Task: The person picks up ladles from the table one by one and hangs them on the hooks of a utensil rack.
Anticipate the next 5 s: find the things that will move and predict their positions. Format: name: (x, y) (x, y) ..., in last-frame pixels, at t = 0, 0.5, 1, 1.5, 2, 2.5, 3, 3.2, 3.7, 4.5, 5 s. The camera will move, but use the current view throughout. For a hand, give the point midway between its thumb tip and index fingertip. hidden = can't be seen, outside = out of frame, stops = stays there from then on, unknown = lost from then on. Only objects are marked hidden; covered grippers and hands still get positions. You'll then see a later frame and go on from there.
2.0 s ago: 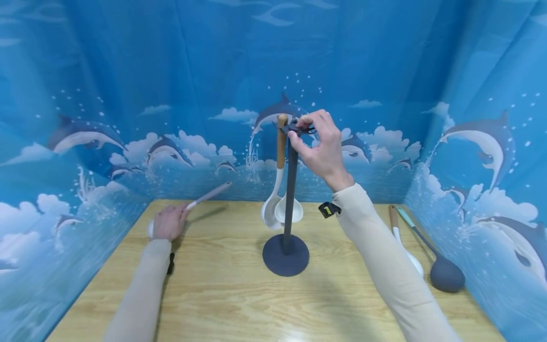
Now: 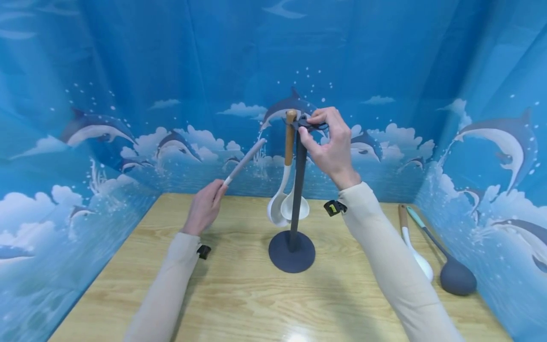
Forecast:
white ladle with grey handle: (227, 182) (234, 176) (240, 171) (245, 166) (249, 168) (250, 170) (254, 172) (255, 172) (260, 177) (269, 179) (272, 179)
left hand: (226, 189) (233, 184) (240, 178) (245, 173) (249, 175) (251, 177) (253, 179) (255, 180) (261, 186) (271, 189) (275, 187)

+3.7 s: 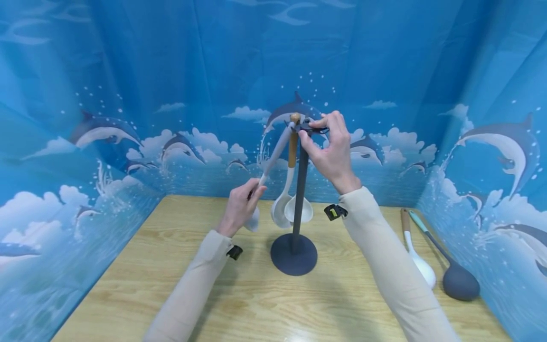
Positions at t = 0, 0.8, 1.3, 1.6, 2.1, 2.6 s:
white ladle with grey handle: (263, 179) (272, 181) stops
left hand: (264, 188) (274, 191) (278, 189) (278, 184) (274, 165) (281, 137)
right hand: (306, 127) (305, 128) (304, 127) (305, 127) (322, 123) (336, 141)

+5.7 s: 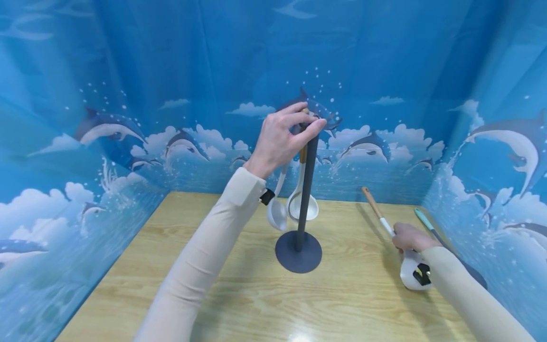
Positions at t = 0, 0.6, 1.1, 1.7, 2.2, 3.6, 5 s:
white ladle with wooden handle: (391, 231) (374, 217) (369, 201) (363, 190) (359, 178) (350, 172) (344, 175)
right hand: (397, 242) (377, 224) (370, 209) (363, 196) (356, 185) (349, 180) (342, 182)

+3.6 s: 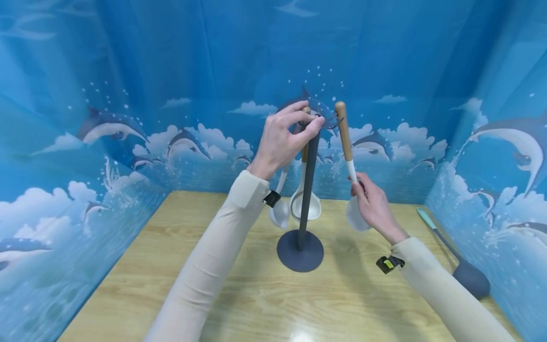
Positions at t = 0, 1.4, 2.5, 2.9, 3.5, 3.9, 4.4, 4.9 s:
white ladle with wooden handle: (352, 171) (347, 174) (333, 176) (331, 176) stops
right hand: (351, 179) (344, 181) (328, 186) (326, 186) (324, 190) (328, 188) (344, 189) (362, 198)

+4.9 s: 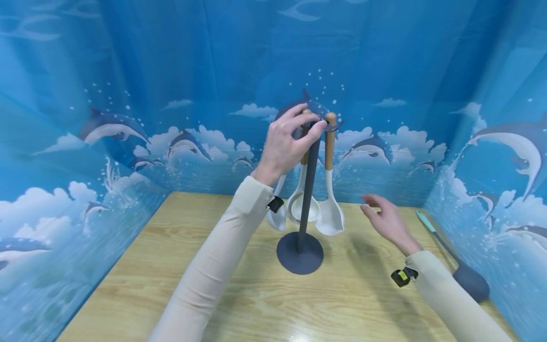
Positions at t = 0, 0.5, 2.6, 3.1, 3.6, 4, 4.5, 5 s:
dark ladle with mint handle: (447, 248) (447, 248) hidden hidden (439, 247) (432, 242) (424, 233) (416, 223)
right hand: (362, 200) (381, 210) unknown

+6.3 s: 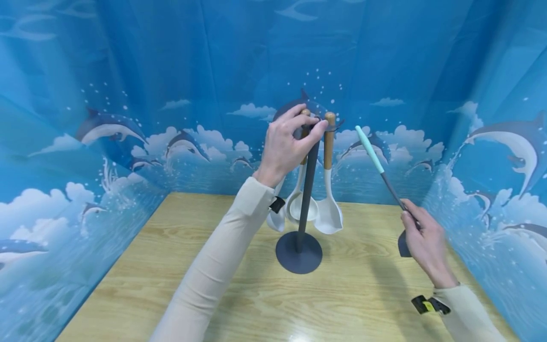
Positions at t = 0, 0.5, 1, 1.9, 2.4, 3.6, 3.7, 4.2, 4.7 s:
dark ladle with mint handle: (394, 194) (386, 188) (381, 187) (363, 191) (352, 190) (344, 185) stops
left hand: (321, 124) (321, 124) (322, 124) (322, 124) (322, 125) (322, 124) (321, 123) (320, 119) (308, 119)
right hand: (402, 205) (393, 200) (389, 199) (369, 205) (356, 205) (344, 201) (343, 200) (347, 199) (356, 195)

